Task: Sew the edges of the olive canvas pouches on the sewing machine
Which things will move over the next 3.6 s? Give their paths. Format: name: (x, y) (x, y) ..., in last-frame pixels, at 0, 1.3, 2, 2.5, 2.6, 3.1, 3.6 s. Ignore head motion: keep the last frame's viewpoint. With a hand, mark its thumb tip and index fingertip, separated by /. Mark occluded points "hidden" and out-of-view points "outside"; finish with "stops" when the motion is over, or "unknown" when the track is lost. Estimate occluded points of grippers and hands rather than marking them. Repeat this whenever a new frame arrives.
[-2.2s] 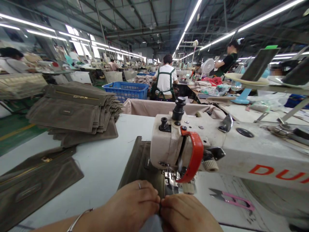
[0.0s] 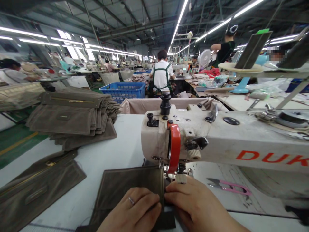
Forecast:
olive canvas pouch: (129, 193) (131, 166) (131, 159) (130, 160) (130, 161) (130, 161) (132, 158)
left hand: (159, 225)/(160, 209) (158, 187)/(162, 180) (157, 181)/(159, 181) (161, 185)/(164, 188) (161, 184)/(164, 187) (158, 185)/(163, 191) (160, 175)/(163, 181)
right hand: (175, 201)/(165, 205) (179, 194)/(164, 182) (170, 187)/(164, 186) (171, 191)/(165, 190) (171, 190)/(163, 190) (169, 189)/(162, 190) (172, 183)/(165, 184)

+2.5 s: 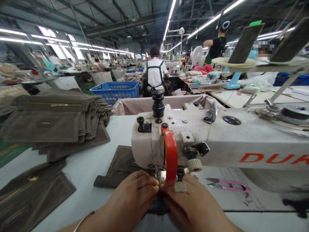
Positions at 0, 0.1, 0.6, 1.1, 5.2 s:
left hand: (160, 192)/(163, 195) (160, 191)/(163, 194) (156, 191)/(162, 196) (158, 180)/(162, 185) unknown
right hand: (171, 197)/(164, 197) (170, 196)/(162, 197) (168, 194)/(161, 196) (171, 187)/(164, 189) outside

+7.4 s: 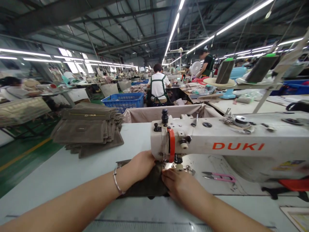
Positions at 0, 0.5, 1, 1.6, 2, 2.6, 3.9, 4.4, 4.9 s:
olive canvas pouch: (144, 180) (133, 180) (134, 178) (135, 179) (136, 177) (135, 177) (137, 172) (141, 168) (141, 168)
left hand: (158, 161)/(160, 160) (156, 178)/(164, 170) (157, 180)/(166, 176) (157, 178)/(167, 175) (157, 177)/(167, 174) (157, 178)/(167, 174) (160, 192)/(170, 182) (162, 192)/(168, 190) (164, 189)/(169, 192)
right hand: (168, 184)/(163, 181) (167, 188)/(161, 181) (166, 189)/(162, 186) (165, 188)/(163, 189) (165, 186)/(162, 187) (166, 192)/(162, 188) (168, 199)/(163, 198) (180, 193)/(173, 195) (179, 196)/(171, 196)

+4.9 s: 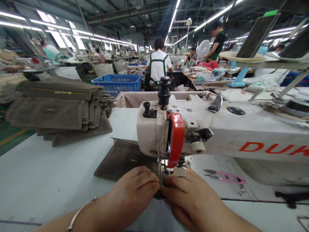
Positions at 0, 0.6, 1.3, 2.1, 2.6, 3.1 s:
olive canvas pouch: (129, 162) (129, 162) (133, 152) (133, 141) (121, 162) (124, 192)
left hand: (156, 190)/(162, 193) (154, 192)/(161, 195) (159, 175)/(160, 178) (156, 162)/(159, 164) (149, 167)/(161, 162) unknown
right hand: (174, 200)/(164, 199) (174, 198)/(158, 193) (175, 190)/(160, 177) (170, 184)/(161, 171) (171, 185)/(160, 175) (169, 196)/(150, 177)

